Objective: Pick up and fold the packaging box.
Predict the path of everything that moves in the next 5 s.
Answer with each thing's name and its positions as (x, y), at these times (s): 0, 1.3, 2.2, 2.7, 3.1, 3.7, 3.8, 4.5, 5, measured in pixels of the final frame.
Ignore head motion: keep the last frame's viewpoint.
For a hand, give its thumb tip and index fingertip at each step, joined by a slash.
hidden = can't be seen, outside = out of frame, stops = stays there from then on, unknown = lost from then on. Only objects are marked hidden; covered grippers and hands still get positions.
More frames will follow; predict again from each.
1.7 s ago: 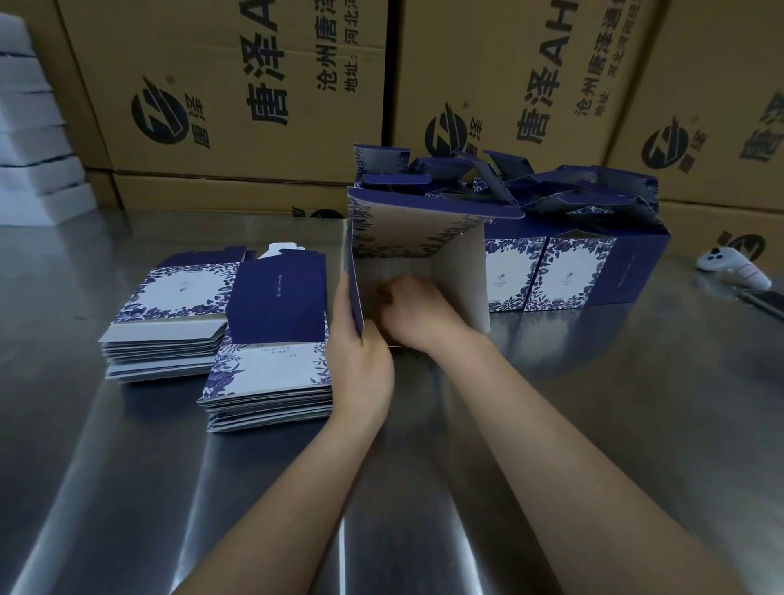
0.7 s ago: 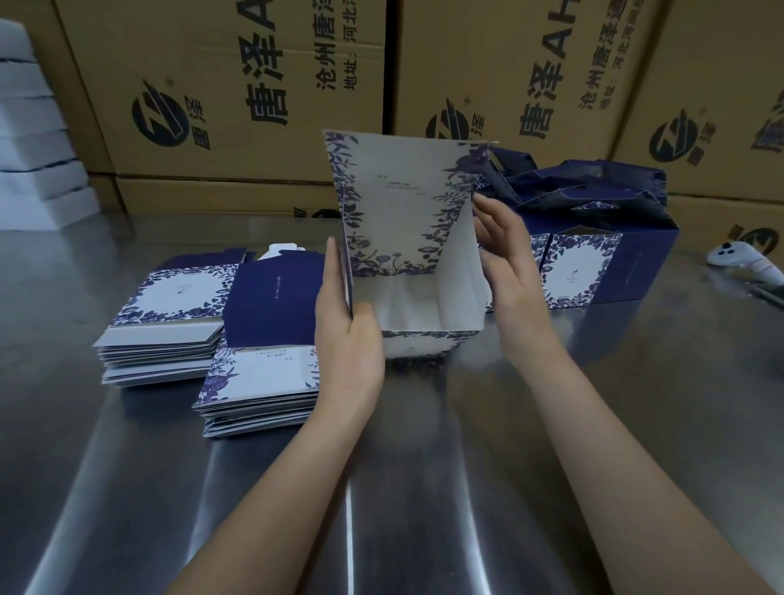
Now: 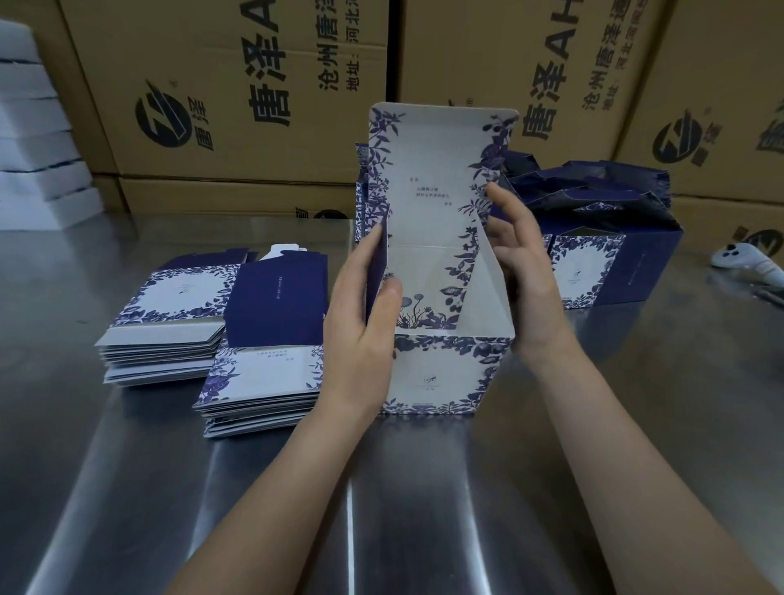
purple and white floral packaging box: (435, 317) (425, 334) (424, 353) stops
left hand: (394, 274)/(378, 225) (373, 298)/(394, 276) (365, 307)/(381, 290) (361, 297)/(379, 279) (386, 296)/(387, 270) (380, 314)/(376, 267) (379, 305)/(361, 248) (372, 283)/(367, 265) (365, 287)/(368, 270)
right hand: (486, 254)/(477, 189) (458, 291)/(466, 212) (461, 295)/(457, 223) (464, 299)/(455, 227) (455, 290)/(447, 246) (459, 297)/(466, 250) (457, 291)/(474, 241) (463, 284)/(450, 272) (466, 292)/(453, 282)

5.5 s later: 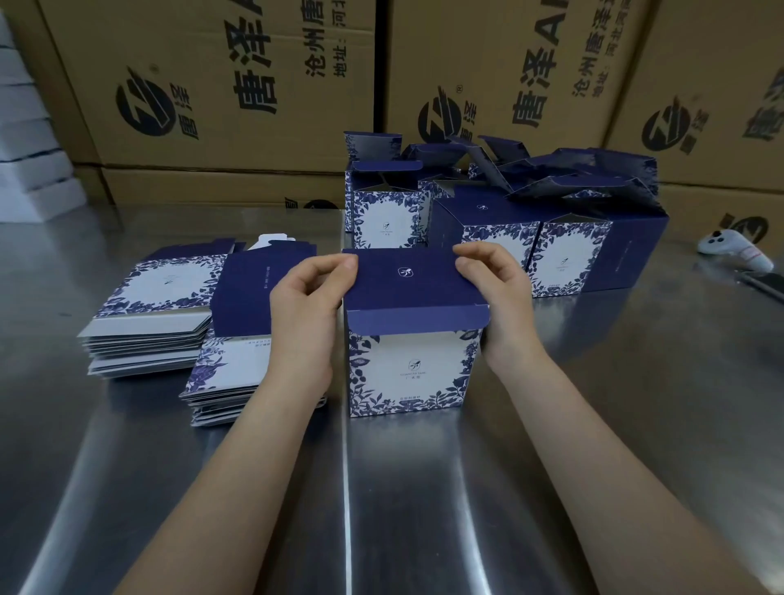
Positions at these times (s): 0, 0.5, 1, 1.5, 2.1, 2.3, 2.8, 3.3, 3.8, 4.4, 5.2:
purple and white floral packaging box: (413, 329) (402, 306) (395, 302) (395, 303) (396, 304) (395, 303) (395, 303) (393, 300) (392, 300) (393, 302) (415, 250)
left hand: (354, 264)/(359, 258) (375, 262)/(359, 228) (378, 275)/(351, 232) (371, 284)/(370, 253) (371, 270)/(369, 250) (371, 276)/(370, 253) (371, 283)/(375, 261) (372, 278)/(389, 268) (382, 276)/(391, 267) (363, 279)/(365, 258) (314, 265)/(333, 254)
right hand: (456, 265)/(456, 252) (458, 252)/(442, 243) (426, 270)/(437, 234) (423, 275)/(428, 249) (433, 257)/(430, 244) (429, 263)/(434, 244) (421, 278)/(423, 263) (413, 278)/(415, 265) (407, 278)/(411, 267) (426, 278)/(424, 260) (453, 238)/(464, 209)

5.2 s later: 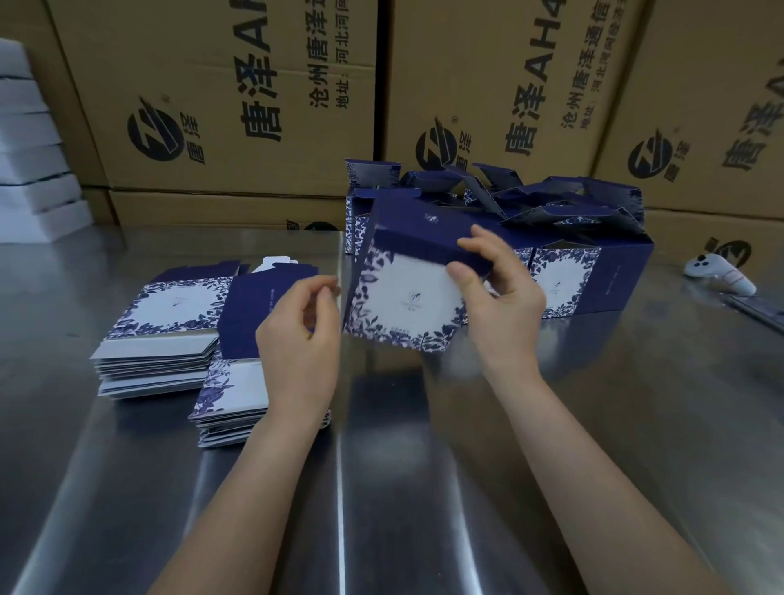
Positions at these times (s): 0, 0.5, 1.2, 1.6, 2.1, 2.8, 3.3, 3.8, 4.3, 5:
purple and white floral packaging box: (416, 277) (479, 176) (484, 201) stops
purple and white floral packaging box: (222, 320) (222, 320) (222, 320) (222, 320) (221, 321) (256, 322) (303, 323) (336, 320) (350, 282) (373, 236)
left hand: (320, 292)/(338, 281) (343, 308)/(361, 306) (345, 314)/(361, 312) (331, 311)/(347, 307) (324, 353)/(304, 338) (347, 350)/(336, 332) (399, 356)/(387, 343) (320, 303)/(330, 286) (259, 281)/(250, 281) (267, 271)/(269, 258)
right hand: (451, 266)/(462, 241) (529, 144)/(535, 120) (511, 170)/(517, 152) (511, 169)/(515, 144) (498, 218)/(501, 165) (383, 330)/(370, 323) (381, 341)/(369, 322) (420, 340)/(404, 314) (452, 309)/(436, 285) (504, 255)/(498, 258)

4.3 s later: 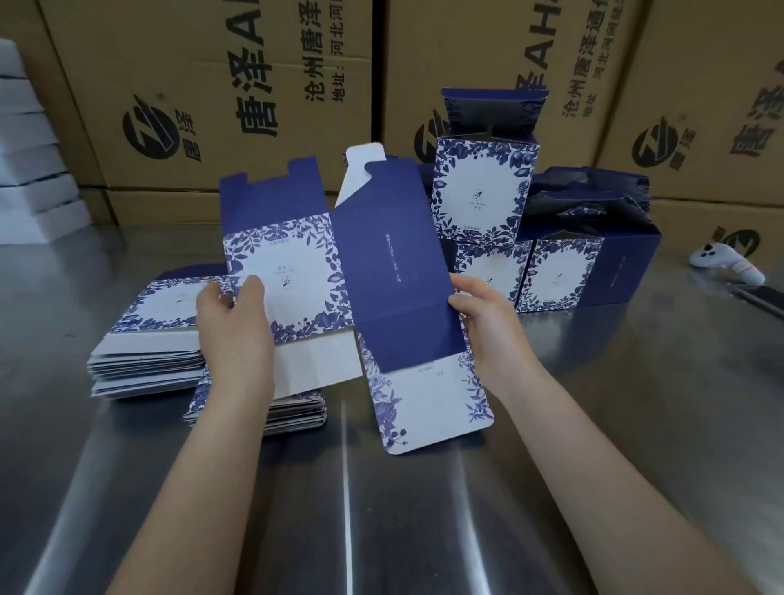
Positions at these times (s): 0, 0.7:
purple and white floral packaging box: (344, 277) (365, 230)
left hand: (251, 278)/(243, 278) (259, 267)/(261, 254)
right hand: (450, 303)/(433, 279) (501, 247)/(494, 250)

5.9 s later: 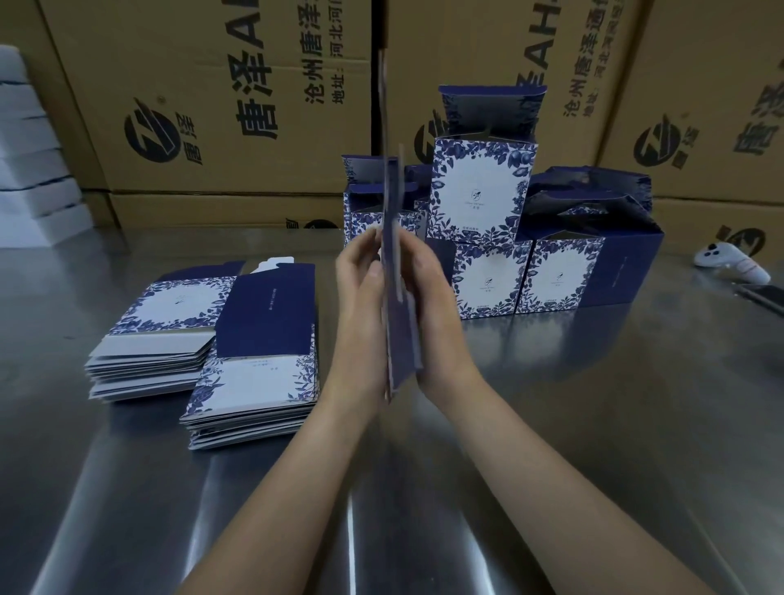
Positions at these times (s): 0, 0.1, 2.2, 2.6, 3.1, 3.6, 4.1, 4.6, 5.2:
purple and white floral packaging box: hidden hidden (376, 239) (400, 239) (390, 246) (400, 252) (400, 261) stops

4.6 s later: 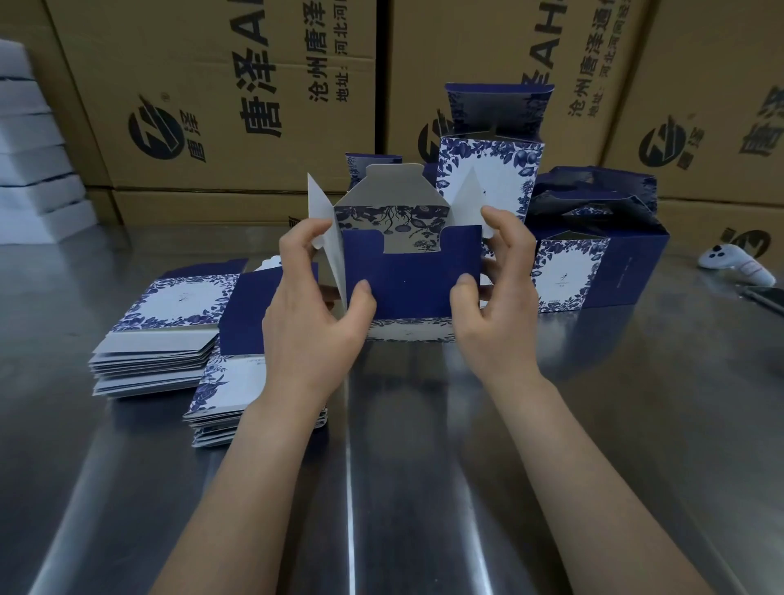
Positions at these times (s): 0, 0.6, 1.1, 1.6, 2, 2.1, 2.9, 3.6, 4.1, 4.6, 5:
purple and white floral packaging box: (407, 261) (403, 260) (407, 262) (413, 262) (417, 269) (419, 270) (421, 278) (423, 278) (418, 283) (415, 287) (402, 294)
left hand: (369, 284)/(330, 225) (361, 292)/(329, 222) (371, 293)/(332, 202) (368, 300)/(370, 232) (392, 284)/(394, 246) (387, 287)/(393, 250) (375, 294)/(386, 255) (385, 294)/(395, 255) (376, 288)/(380, 261) (370, 283)/(344, 238) (347, 270)/(337, 247)
right hand: (464, 274)/(482, 212) (452, 279)/(483, 211) (459, 282)/(489, 195) (460, 274)/(464, 194) (462, 250)/(467, 191) (473, 246)/(469, 194) (504, 271)/(468, 199) (457, 256)/(473, 203) (451, 261)/(482, 203) (439, 264)/(462, 226) (437, 266)/(462, 219)

